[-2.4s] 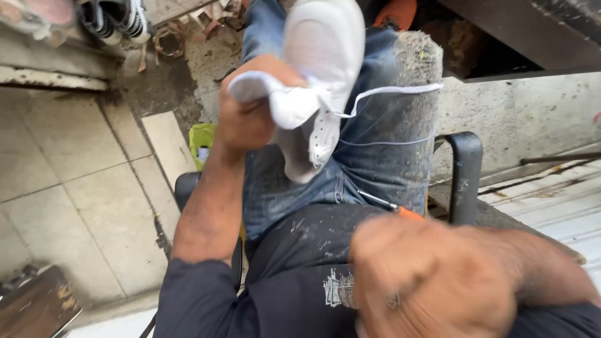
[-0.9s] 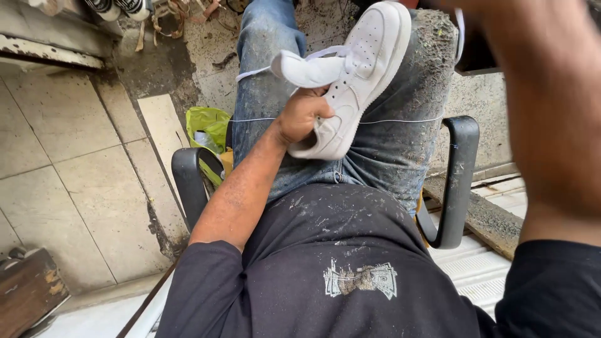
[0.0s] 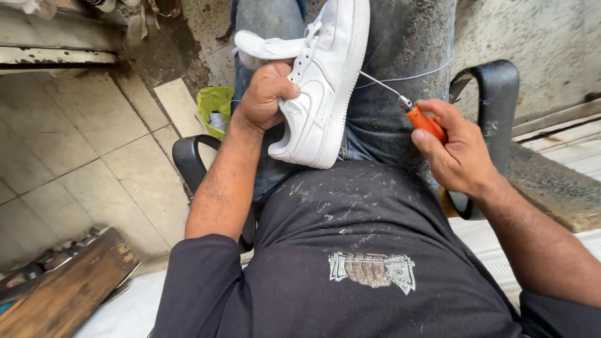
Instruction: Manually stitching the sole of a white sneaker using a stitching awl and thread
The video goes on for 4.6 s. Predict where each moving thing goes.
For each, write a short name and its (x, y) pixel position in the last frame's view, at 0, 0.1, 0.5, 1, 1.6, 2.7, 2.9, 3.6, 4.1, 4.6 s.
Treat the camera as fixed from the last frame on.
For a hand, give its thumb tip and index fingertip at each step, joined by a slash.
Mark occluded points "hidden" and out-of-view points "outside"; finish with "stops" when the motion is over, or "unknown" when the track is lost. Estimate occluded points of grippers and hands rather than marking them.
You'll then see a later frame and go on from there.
white sneaker: (321, 83) (320, 83) (315, 85) (314, 82) (361, 62) (320, 70) (327, 60) (331, 58) (328, 59) (328, 63)
orange-handled stitching awl: (413, 112) (411, 112) (393, 108) (396, 100) (523, 7) (431, 30) (416, 34) (412, 113) (421, 105) hidden
left hand: (299, 93)/(321, 72) (293, 93)/(313, 76) (290, 96)/(309, 84) (291, 94)/(307, 57) (321, 112)/(340, 68) (353, 109)/(333, 72) (342, 97)/(333, 63) (334, 90)/(334, 60) (333, 85)/(330, 53) (324, 89)/(329, 55)
right hand: (417, 140)/(419, 110) (416, 130)/(415, 103) (402, 124)/(396, 100) (407, 114)/(394, 85) (505, 27)/(489, 35) (359, 6)/(383, 45) (407, 39)/(405, 82) (418, 125)/(412, 99) (421, 115)/(402, 82) (415, 99)/(374, 79)

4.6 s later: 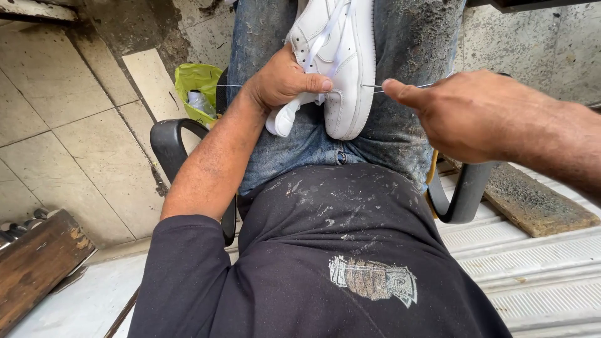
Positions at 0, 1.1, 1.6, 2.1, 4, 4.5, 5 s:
white sneaker: (338, 58) (333, 38) (332, 45) (340, 49) stops
white stitching thread: (423, 85) (423, 85) (423, 85) (423, 85) (114, 164) (131, 143) (232, 111)
left hand: (331, 85)/(338, 49) (349, 85)/(351, 39) (353, 70)/(347, 36) (272, 120)/(249, 84) unknown
right hand: (429, 109)/(385, 82) (381, 116)/(351, 90) (389, 79)/(399, 77) (428, 53)/(444, 30) (352, 103)/(340, 90) outside (234, 126)/(244, 120)

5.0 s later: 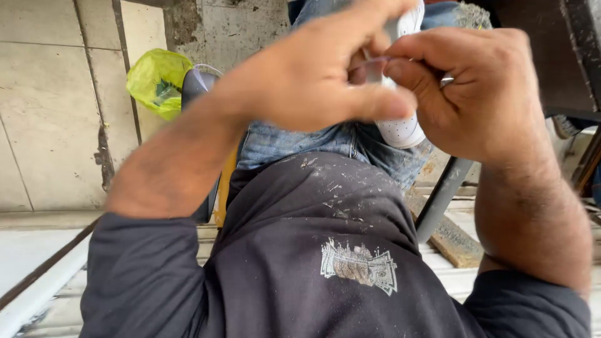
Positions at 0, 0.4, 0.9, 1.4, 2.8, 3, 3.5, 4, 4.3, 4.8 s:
white sneaker: (402, 80) (402, 80) (402, 80) (403, 66) (386, 75) (389, 76) (390, 72) (382, 79) (376, 76) (368, 83)
orange-handled stitching awl: hidden (483, 79) (481, 79) (507, 108) hidden hidden hidden outside (435, 186) (442, 152)
white stitching thread: (376, 60) (336, 86) (240, 40) (352, 20) (430, 99) (462, 97) (491, 105) (524, 116) (454, 105) (454, 105)
right hand: (392, 66)/(394, 67) (371, 105)/(371, 117) (450, 78)/(454, 59) (431, 87)/(436, 90) (517, 159)/(546, 152) (447, 131)/(457, 114) unknown

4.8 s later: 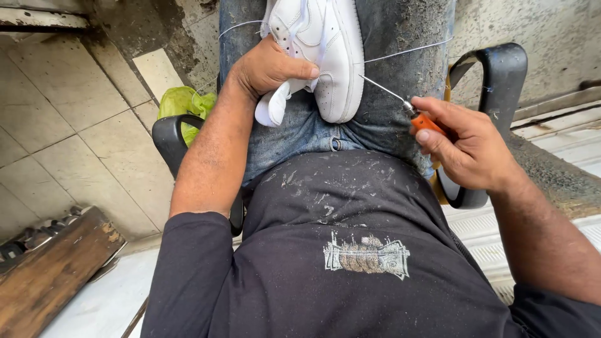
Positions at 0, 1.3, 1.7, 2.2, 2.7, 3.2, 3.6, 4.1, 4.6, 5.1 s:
white sneaker: (324, 47) (321, 54) (319, 49) (315, 31) (312, 34) (311, 26) (311, 27) (316, 24) (313, 15) (320, 29)
orange-handled stitching awl: (416, 116) (380, 89) hidden hidden hidden hidden (419, 145) (453, 116) (494, 80) (545, 35)
left hand: (317, 74)/(327, 50) (324, 84)/(331, 57) (323, 86)/(333, 61) (335, 73)/(339, 36) (321, 67)/(337, 39) (321, 62)/(336, 42) (321, 63)/(336, 40) (330, 58)/(339, 41) (340, 53)/(337, 31) (318, 27)/(281, 69)
right hand: (424, 134)/(415, 100) (422, 123)/(388, 102) (404, 117)/(352, 85) (391, 116)/(346, 88) (394, 115)/(340, 74) (380, 113)/(339, 71) (391, 117)/(339, 72) (389, 92)/(360, 72) (375, 76)/(371, 72) (408, 41)/(441, 45)

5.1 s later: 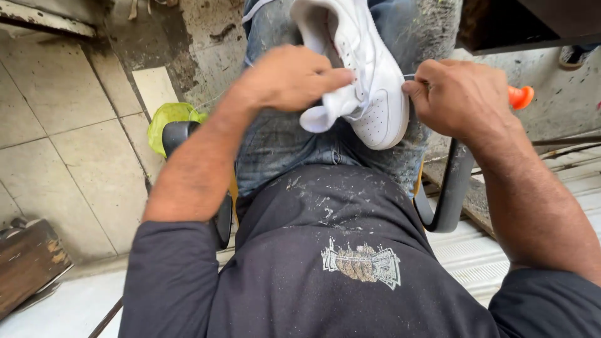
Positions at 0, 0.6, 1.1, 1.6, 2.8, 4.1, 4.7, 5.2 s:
white sneaker: (357, 66) (351, 67) (358, 70) (348, 73) (352, 77) (348, 83) (342, 86) (343, 84)
orange-handled stitching awl: (502, 95) (503, 98) (497, 117) (471, 124) (478, 181) (458, 159) (509, 164) (490, 168)
white stitching thread: (409, 76) (286, 61) (278, 63) (272, 66) (422, 89) (414, 104) (434, 108) (257, 79)
left hand: (348, 66)/(311, 94) (289, 31)/(301, 45) (363, 90)/(383, 95) (376, 80)/(367, 87) (357, 81)/(354, 95) (355, 88)/(354, 83) (362, 101)/(347, 98) (172, 61)/(161, 48)
right hand: (406, 88)/(429, 95) (410, 84)/(424, 87) (403, 92)/(424, 99) (392, 106)/(401, 100) (429, 164)/(430, 159) (528, 144)/(493, 102) (524, 125)/(532, 109) unknown

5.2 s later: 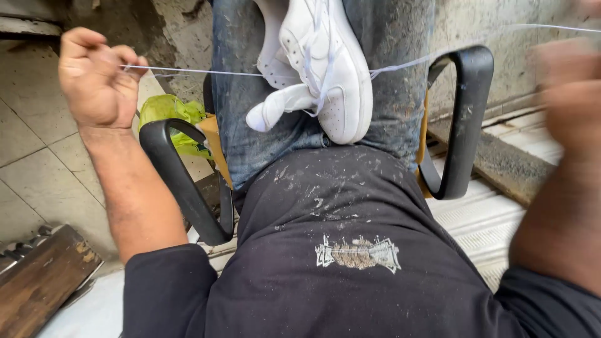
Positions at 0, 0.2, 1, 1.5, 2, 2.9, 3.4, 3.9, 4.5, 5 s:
white sneaker: (324, 61) (321, 67) (328, 73) (336, 76) (335, 76) (330, 77) (330, 76) (325, 84) (316, 67) (315, 70)
orange-handled stitching awl: (492, 142) (482, 145) (445, 157) (416, 146) (420, 138) (420, 120) (393, 111) hidden hidden (381, 118)
white stitching thread: (221, 72) (219, 80) (401, 88) stops
left hand: (131, 64)/(116, 51) (86, 42)/(85, 29) (136, 67)/(112, 39) (314, 112)/(337, 88) (316, 114)/(335, 88) (322, 116)/(344, 82) (330, 117)/(347, 94) (331, 122)/(342, 94) (344, 119)/(347, 90) (350, 120)/(352, 84)

